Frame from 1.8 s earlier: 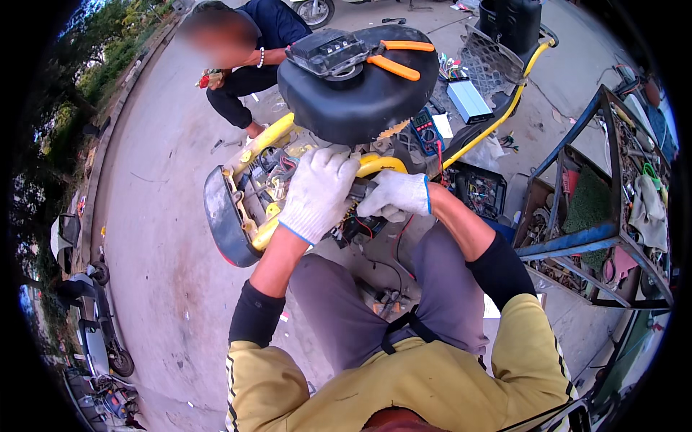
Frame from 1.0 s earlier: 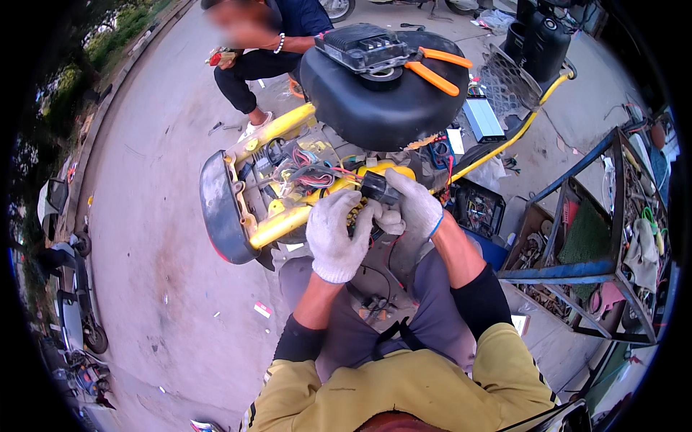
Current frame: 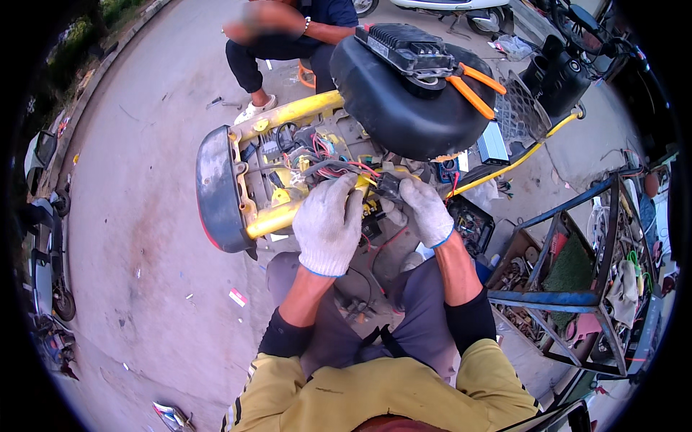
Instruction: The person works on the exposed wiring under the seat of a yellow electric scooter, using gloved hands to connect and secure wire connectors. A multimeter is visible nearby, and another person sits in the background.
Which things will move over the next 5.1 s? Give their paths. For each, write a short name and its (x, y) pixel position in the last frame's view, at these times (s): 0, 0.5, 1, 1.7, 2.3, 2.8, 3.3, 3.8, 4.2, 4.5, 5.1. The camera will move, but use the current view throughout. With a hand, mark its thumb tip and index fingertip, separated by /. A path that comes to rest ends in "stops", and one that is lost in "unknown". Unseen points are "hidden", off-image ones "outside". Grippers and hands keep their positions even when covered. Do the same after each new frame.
small black connector block with wires: (389, 187) (394, 187) (390, 189) (399, 183) (399, 184) (401, 183) (400, 184) (394, 189) (384, 200) stops
grey cable with white plug: (328, 165) (328, 165) (328, 171) (342, 211) (347, 222) (346, 220) (344, 220) (329, 221) (327, 221) stops
left hand: (354, 193)/(352, 179) (357, 192)/(350, 175) (348, 184)/(346, 174) (361, 217)/(365, 205) (365, 228)/(371, 216) (368, 226)/(368, 214) (374, 224)/(372, 217) (362, 200)/(360, 192) (360, 197)/(355, 193) (361, 196)/(353, 192) (356, 200)/(351, 189)
right hand: (405, 176)/(385, 175) (410, 176)/(387, 174) (400, 185)/(386, 171) (412, 173)/(394, 169) (414, 170)/(396, 172) (418, 167)/(399, 172) (416, 169)/(397, 173) (410, 178)/(392, 174) (397, 198)/(382, 189) (393, 205)/(380, 193) (392, 207)/(380, 186)

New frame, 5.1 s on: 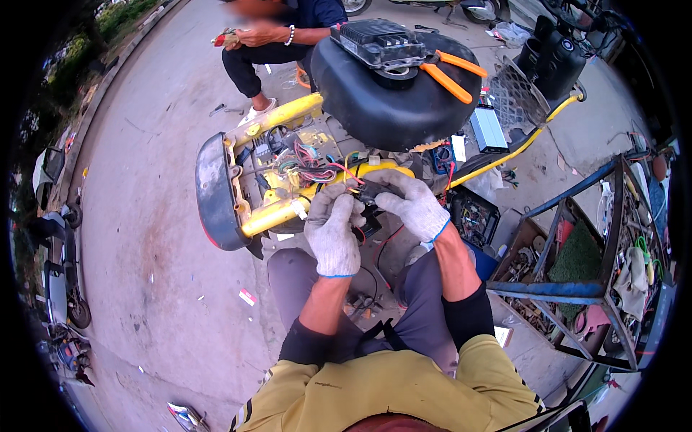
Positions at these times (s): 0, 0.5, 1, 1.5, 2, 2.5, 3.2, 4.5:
small black connector block with wires: (370, 193) (375, 196) (387, 194) (391, 193) (386, 190) (387, 187) (387, 187) (397, 186)
grey cable with white plug: (316, 220) (319, 223) (327, 227) (330, 221) (335, 212) (338, 217) (329, 213) (340, 221)
left hand: (345, 195)/(340, 185) (351, 201)/(350, 190) (365, 213)/(358, 197) (362, 205)/(354, 187) (375, 205)/(363, 187) (379, 204)/(366, 191) (372, 200)/(364, 188) (377, 213)/(377, 199)
right hand: (382, 201)/(371, 181) (386, 201)/(373, 181) (390, 199)/(379, 179) (393, 196)/(382, 180) (397, 189)/(382, 176) (389, 193)/(380, 174) (402, 189)/(387, 173) (407, 188)/(396, 173)

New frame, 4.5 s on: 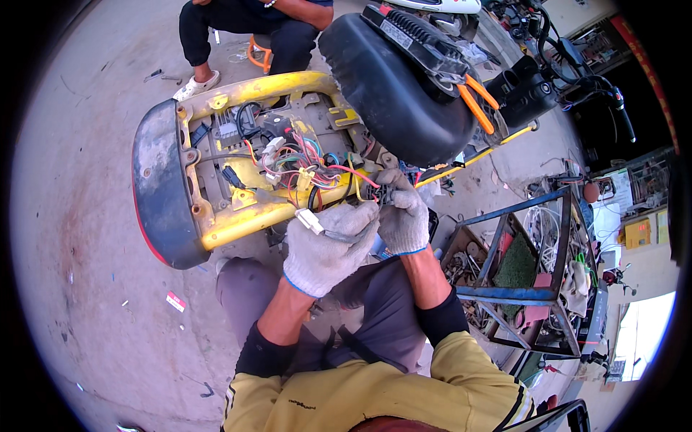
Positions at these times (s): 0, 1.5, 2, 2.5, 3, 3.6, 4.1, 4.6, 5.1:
small black connector block with wires: (384, 194) (370, 203) (366, 203) (360, 200) (362, 194) (359, 200) (363, 195) (362, 197) (364, 203)
grey cable with white plug: (335, 234) (311, 231) (303, 230) (295, 228) (290, 223) hidden hidden hidden hidden
left hand: (368, 224)/(371, 210) (361, 219)/(352, 202) (361, 222)/(350, 200) (341, 218)/(333, 199) (333, 248)/(320, 245) (353, 214)/(371, 170) (366, 213)/(361, 171) (356, 214)/(344, 181) (359, 220)/(354, 188)
right hand: (397, 199)/(382, 180) (381, 213)/(370, 189) (373, 217)/(364, 187) (375, 207)/(362, 179) (364, 208)/(357, 177) (346, 217)/(354, 189) (356, 208)/(365, 187) (355, 212)/(365, 187) (359, 224)/(362, 192)

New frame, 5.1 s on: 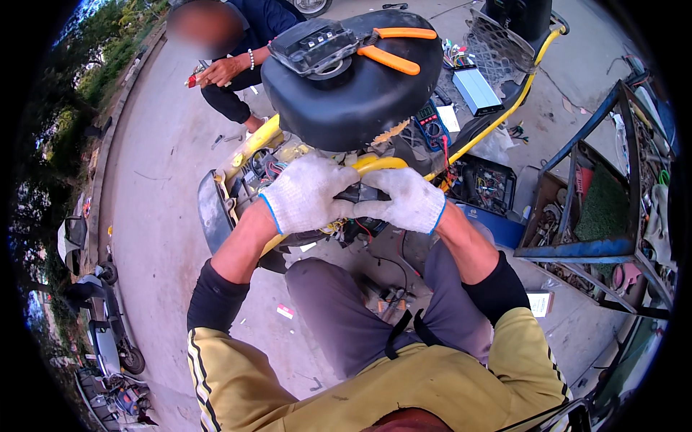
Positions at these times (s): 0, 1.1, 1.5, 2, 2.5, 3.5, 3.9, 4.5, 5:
small black connector block with wires: (360, 193) (361, 200) (356, 206) (358, 188) (338, 168) (335, 162) stops
left hand: (356, 210)/(346, 184) (341, 207)/(339, 188) (343, 200)/(339, 193) (342, 199)/(345, 170) (350, 173)/(328, 161) (347, 170)/(317, 151) (343, 178)/(317, 154) stops
right hand: (358, 214)/(361, 183) (350, 220)/(359, 191) (343, 225)/(363, 201) (351, 196)/(355, 173) (365, 158)/(357, 158) (348, 150)/(340, 149) (349, 142)/(343, 145) (355, 140)/(348, 151) (351, 147)/(347, 147)

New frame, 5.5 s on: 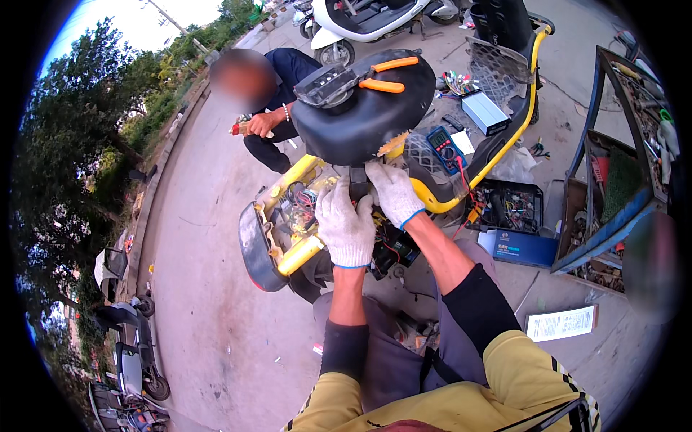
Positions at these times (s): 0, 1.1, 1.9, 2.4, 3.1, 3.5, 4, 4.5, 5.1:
right hand: (371, 166)/(370, 180) (371, 167)/(368, 177) (369, 169)/(365, 179) (370, 172)/(365, 179) (375, 184)/(364, 169) (376, 185)/(365, 170) (376, 187)/(364, 173) (377, 186)/(360, 169) (376, 184)/(361, 167)

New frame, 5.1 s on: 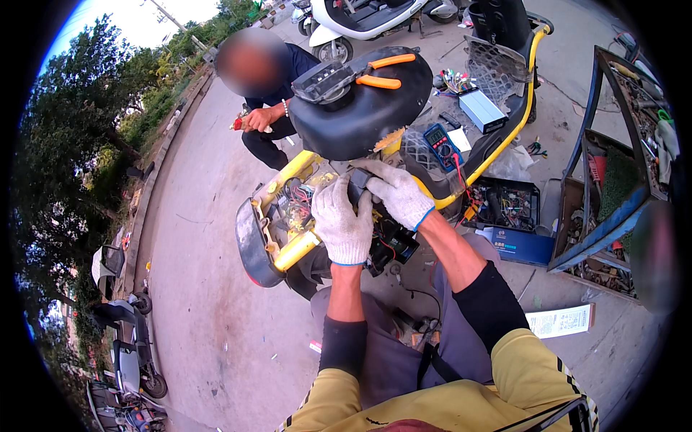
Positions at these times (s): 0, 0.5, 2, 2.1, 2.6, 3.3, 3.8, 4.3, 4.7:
small black connector block with wires: (358, 184) (353, 184) (359, 186) (359, 187) (362, 188) (369, 197) stops
left hand: (363, 195)/(344, 176) (365, 198)/(341, 179) (356, 200)/(343, 179) (356, 200)/(344, 178) (358, 200)/(343, 180) (369, 211)/(356, 188) stops
right hand: (371, 181)/(356, 164) (371, 177)/(356, 165) (369, 196)/(360, 171) (369, 198)/(360, 172) (369, 197)/(367, 175) (380, 208)/(370, 184) (381, 203)/(374, 180) (381, 207)/(373, 184) (381, 203)/(378, 180)

